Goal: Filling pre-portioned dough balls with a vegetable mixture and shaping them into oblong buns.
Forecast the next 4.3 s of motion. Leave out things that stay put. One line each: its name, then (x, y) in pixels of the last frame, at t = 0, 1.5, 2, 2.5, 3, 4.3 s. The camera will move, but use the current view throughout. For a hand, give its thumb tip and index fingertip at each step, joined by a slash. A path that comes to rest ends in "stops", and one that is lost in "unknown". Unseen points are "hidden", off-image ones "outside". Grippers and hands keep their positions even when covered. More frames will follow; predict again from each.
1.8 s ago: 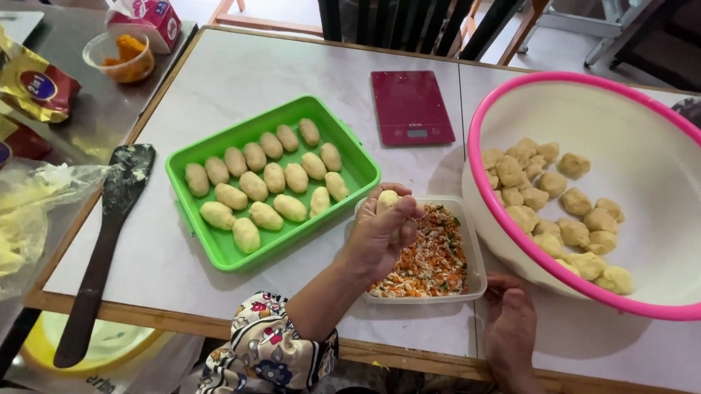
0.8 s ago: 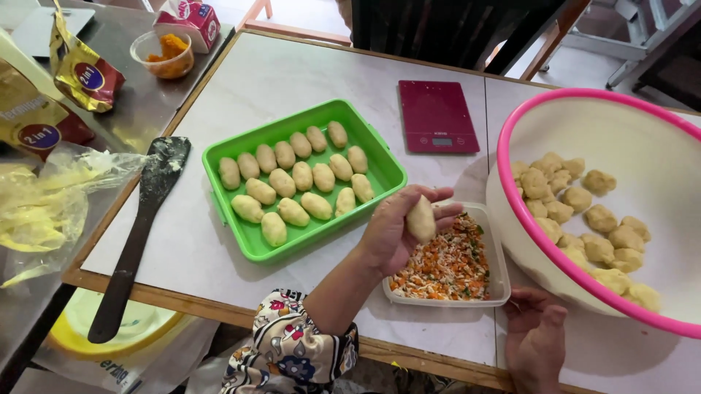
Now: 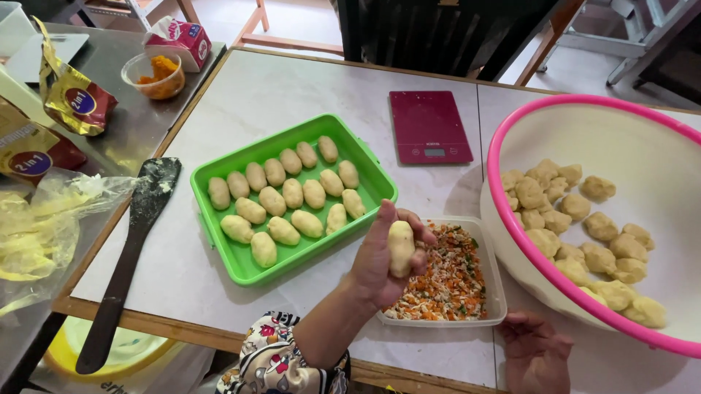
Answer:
oblong filled dough bun: (401, 248) hidden (246, 178) stops
left hand: (389, 200)/(413, 228) (250, 176)/(233, 168) (240, 172)/(215, 172) (200, 279)/(186, 265) (203, 276)/(187, 256) (215, 268)/(193, 249)

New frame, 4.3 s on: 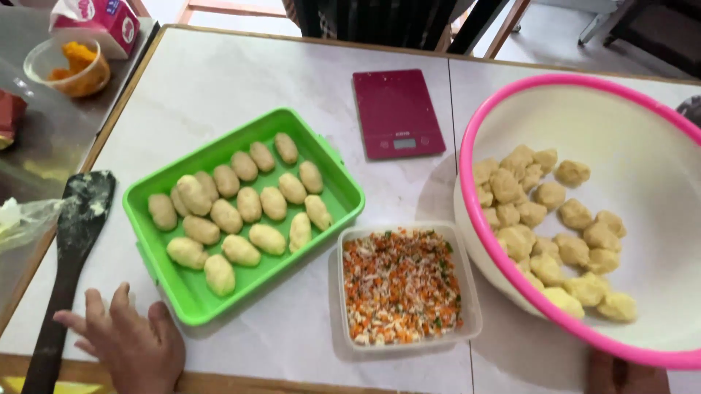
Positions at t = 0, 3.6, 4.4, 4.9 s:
left hand: (156, 308)/(125, 290) (157, 290)/(115, 272) (126, 293)/(93, 257) (456, 296)/(472, 282)

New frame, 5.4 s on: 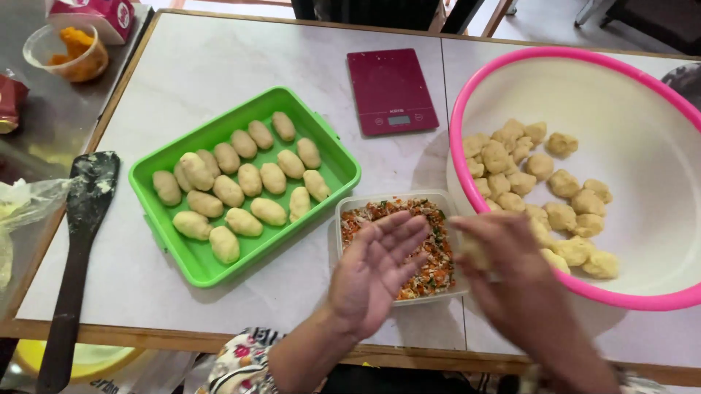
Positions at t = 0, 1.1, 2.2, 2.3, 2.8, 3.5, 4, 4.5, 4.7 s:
pale dough ball: (473, 252) (383, 250) (386, 212) (372, 210) (354, 200) (351, 196) (365, 206) (378, 220) (381, 222)
pinch of chopped vegetable filling: hidden hidden hidden hidden hidden hidden (398, 250) (383, 219) (385, 221)
left hand: (370, 222)/(406, 216) (372, 217)/(411, 190) (382, 195)/(395, 190) (364, 187)/(377, 186) (357, 195)/(355, 177) (356, 204)/(350, 171) (362, 213)/(369, 184) (385, 235)/(401, 204) (383, 226)/(401, 207)
right hand: (463, 251)/(465, 212) (394, 366)/(382, 252) (408, 220)/(418, 176) (412, 229)/(412, 212) (383, 226)/(377, 225) (395, 236)/(388, 236) (396, 257)/(392, 250) (382, 225)/(375, 208) (390, 232)/(376, 211)

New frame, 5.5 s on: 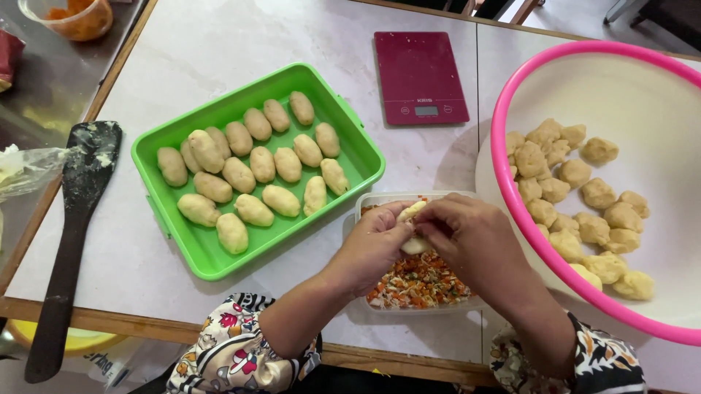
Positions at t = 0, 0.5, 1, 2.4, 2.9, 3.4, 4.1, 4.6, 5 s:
pale dough ball: (413, 227) (397, 203) (401, 207) (410, 226) (408, 226) (412, 231) (412, 220) (414, 222) (415, 237)
pinch of chopped vegetable filling: (405, 211) (397, 202) (400, 206) (411, 224) hidden hidden hidden hidden hidden
left hand: (416, 226)/(428, 205) (393, 201)/(400, 179) (392, 212)/(402, 183) (411, 229)/(424, 200) (407, 227)/(419, 199) (413, 222)/(427, 205) (415, 219)/(425, 195) (411, 238)/(420, 192) (415, 257)/(426, 201)
right hand: (423, 228)/(418, 225) (421, 254)/(415, 232) (416, 271)/(417, 270) (425, 223)/(415, 213) (418, 227)/(410, 224) (415, 227)/(422, 209) (418, 236)/(422, 215) (432, 241)/(430, 210) (428, 241)/(425, 227)

